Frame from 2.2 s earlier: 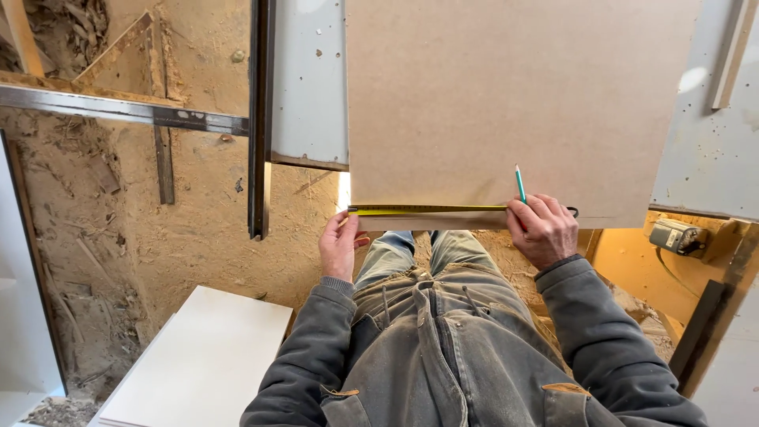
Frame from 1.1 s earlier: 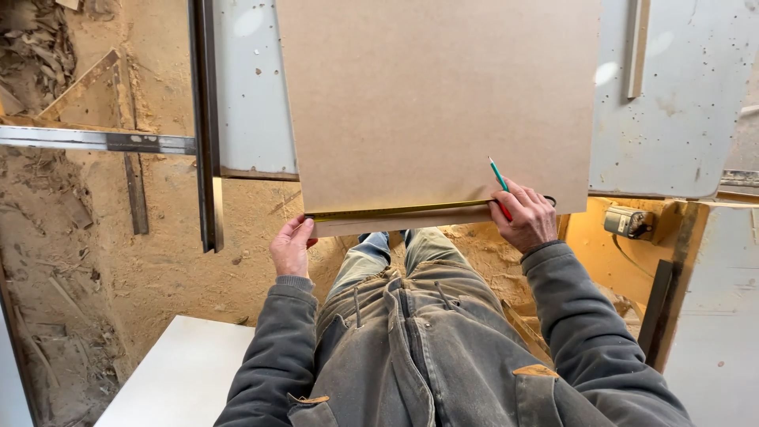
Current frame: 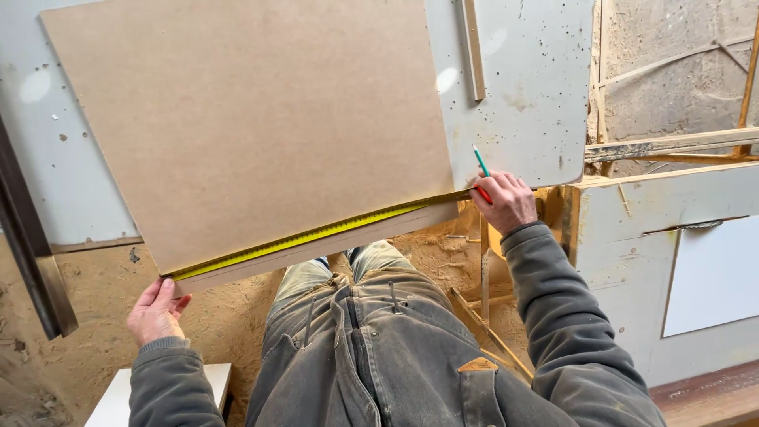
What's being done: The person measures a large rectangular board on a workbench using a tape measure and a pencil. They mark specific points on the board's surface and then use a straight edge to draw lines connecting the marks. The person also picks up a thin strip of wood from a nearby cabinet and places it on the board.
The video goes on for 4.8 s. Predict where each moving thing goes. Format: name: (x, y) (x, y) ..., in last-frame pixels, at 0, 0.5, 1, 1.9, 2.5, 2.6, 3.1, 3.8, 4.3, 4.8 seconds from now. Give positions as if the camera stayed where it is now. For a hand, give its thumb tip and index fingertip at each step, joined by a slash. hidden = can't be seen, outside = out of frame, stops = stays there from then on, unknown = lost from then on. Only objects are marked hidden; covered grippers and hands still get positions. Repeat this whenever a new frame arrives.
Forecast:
red tape measure with yellow blade: (489, 193) (488, 196) (484, 200) (478, 204) (474, 208) (474, 209) (473, 209) (483, 201) (478, 203) (485, 198)
green pencil: (482, 164) (478, 166) (471, 172) (470, 174) (469, 176) (470, 176) (469, 177) (471, 174) stops
left hand: (168, 281)/(164, 276) (169, 274)/(166, 268) (177, 269)/(175, 262) (181, 255)/(181, 247) (178, 260)/(180, 249) (178, 260)/(181, 251) (175, 262)/(178, 251) (176, 265)/(160, 261) (185, 251)/(176, 244) (179, 267)/(159, 262)
right hand: (474, 188)/(481, 185) (474, 193)/(480, 189) (471, 196)/(474, 190) (466, 197)/(469, 194) (467, 198)/(469, 196) (468, 198)/(469, 196) (466, 200)/(469, 196) (468, 198)/(470, 194) stops

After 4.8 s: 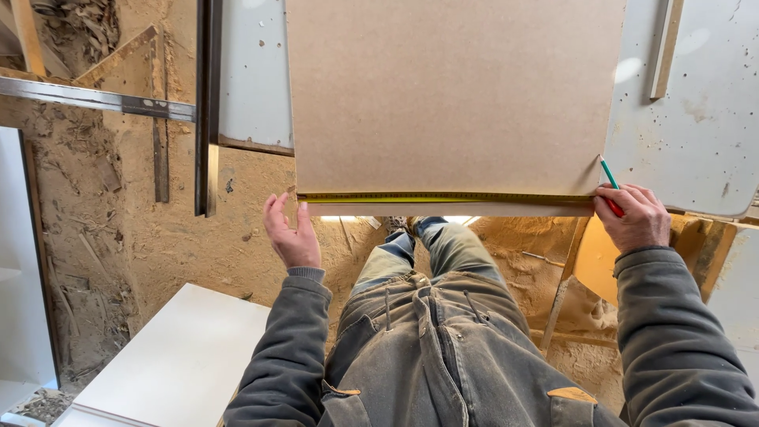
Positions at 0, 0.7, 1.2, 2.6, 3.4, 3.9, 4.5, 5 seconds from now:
red tape measure with yellow blade: (617, 205) (620, 200) (621, 195) (617, 199) (621, 189) (623, 190) (620, 179) (624, 179)
green pencil: (610, 174) (610, 167) (612, 160) (626, 162) (624, 158) (652, 156) (476, 172) (476, 183)
left hand: (304, 204)/(288, 195) (519, 252)/(520, 233) (533, 236)/(529, 223) (580, 208)/(600, 186) (586, 188)/(587, 176) (590, 185)/(591, 174) (583, 176)/(586, 163) (589, 177)/(592, 162)
right hand: (597, 198)/(601, 194) (600, 193)/(605, 189) (604, 187)/(608, 185) (594, 202)/(610, 173) (600, 205)/(614, 174) (622, 183)/(634, 166) (462, 171)/(462, 166) (452, 186)/(453, 177)

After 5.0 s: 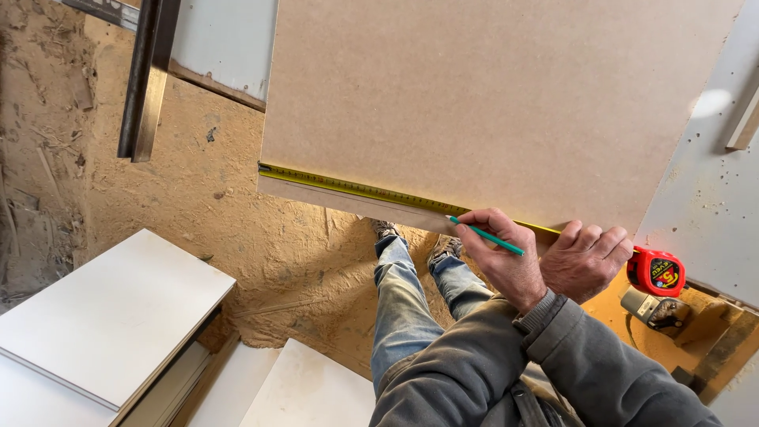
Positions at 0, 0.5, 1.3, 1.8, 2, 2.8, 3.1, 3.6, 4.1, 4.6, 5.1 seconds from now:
red tape measure with yellow blade: (656, 273) (656, 273) (659, 271) (661, 269) (660, 268) (661, 268) (660, 266) (654, 268) (649, 272) (559, 345) (434, 344)
green pencil: (487, 236) (484, 238) (485, 235) (487, 234) (487, 233) (487, 234) (487, 234) (592, 259) (677, 296) (575, 341) (472, 350)
left hand: (615, 256)/(623, 242) (617, 254)/(623, 243) (619, 253)/(626, 241) (620, 251)/(627, 238) (620, 251)/(627, 239) (622, 250)/(628, 239) (622, 249)/(628, 236) (615, 255)/(619, 231) (619, 258)/(623, 243) (532, 318)/(532, 297) (413, 297)/(426, 297)
right hand: (460, 231)/(463, 221) (458, 235)/(460, 225) (458, 232)/(460, 223) (459, 231)/(460, 222) (460, 231)/(461, 222) (460, 230)/(461, 221) (459, 231)/(460, 222) (566, 236)/(562, 221) (621, 291)/(669, 266) (534, 355)/(544, 310) (454, 369)/(447, 313)

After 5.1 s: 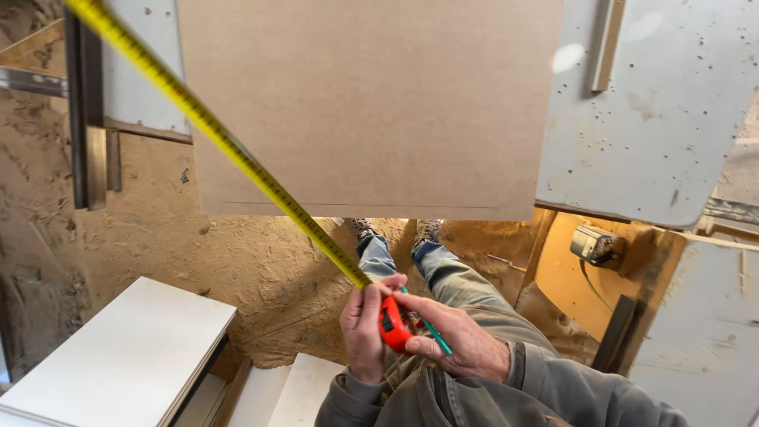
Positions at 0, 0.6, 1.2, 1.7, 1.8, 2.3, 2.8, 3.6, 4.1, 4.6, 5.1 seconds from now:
red tape measure with yellow blade: (395, 325) (274, 331) (252, 267) (235, 253) (233, 251) (233, 249) (240, 247) (231, 252) stops
green pencil: (428, 324) (609, 254) (588, 247) (572, 246) (566, 247) (560, 250) (565, 244) (532, 226) (499, 216) stops
left hand: (371, 286)/(385, 284) (304, 306)/(299, 318) (278, 251)/(260, 269) (268, 233)/(254, 242) (268, 231)/(254, 238) (269, 226)/(256, 231) (269, 227)/(254, 231) (263, 227)/(247, 233) stops
right hand: (412, 344)/(403, 294) (608, 223)/(594, 207) (575, 220)/(570, 227) (555, 223)/(549, 223) (549, 227)/(546, 225) (547, 229)/(545, 231) (553, 225)/(551, 225) (553, 214)/(522, 224) (479, 221)/(483, 214) stops

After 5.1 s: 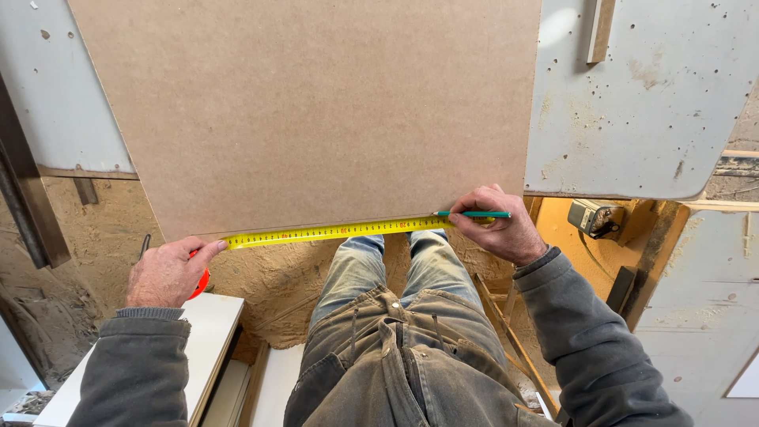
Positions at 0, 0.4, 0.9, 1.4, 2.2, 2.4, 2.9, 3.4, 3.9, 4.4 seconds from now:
red tape measure with yellow blade: (191, 275) (190, 278) (184, 279) (176, 276) (174, 275) (176, 276) (179, 277) (237, 311) (291, 322) (378, 318)
green pencil: (474, 213) (473, 216) (482, 208) (382, 228) (380, 228) (380, 228) (416, 221) (536, 255) (555, 259) (497, 274)
left hand: (221, 246)/(211, 250) (221, 247)/(212, 249) (220, 242)/(209, 245) (223, 239)/(212, 242) (227, 237)/(214, 245) (227, 237)/(215, 244) (228, 239)/(216, 247) (279, 280)/(273, 284) (318, 292)/(311, 295) (401, 290)/(400, 289)
right hand: (453, 221)/(457, 214) (453, 221)/(456, 216) (458, 215)/(459, 209) (365, 234)/(363, 227) (365, 233)/(363, 225) (365, 234)/(364, 227) (398, 228)/(397, 222) (527, 242)/(509, 248) (542, 247)/(536, 242) (476, 281)/(473, 261)

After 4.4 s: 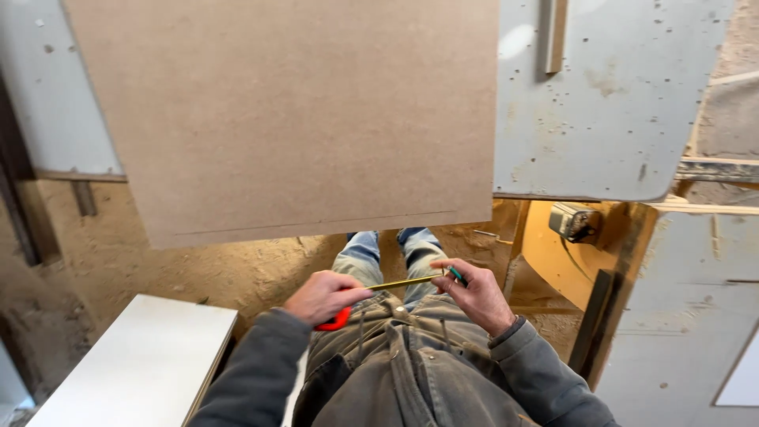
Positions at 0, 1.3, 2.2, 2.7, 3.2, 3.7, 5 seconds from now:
red tape measure with yellow blade: (332, 316) (555, 151) (565, 171) stops
green pencil: (455, 275) (609, 169) (498, 185) (490, 183) (468, 200) (580, 157) (474, 188)
large brown rectangular board: (299, 93) (299, 93) (306, 30) (309, 16) outside stops
left hand: (364, 294)/(365, 295) (377, 266)/(378, 259) (229, 185)/(235, 185) (221, 172)/(230, 177) (259, 211)/(265, 224) (270, 233)/(270, 238) (311, 260)/(310, 259)
right hand: (436, 282)/(434, 264) (574, 159)/(580, 156) (482, 182)/(475, 187) (473, 178)/(481, 181) (459, 191)/(465, 199) (547, 167)/(583, 146) (450, 182)/(456, 164)

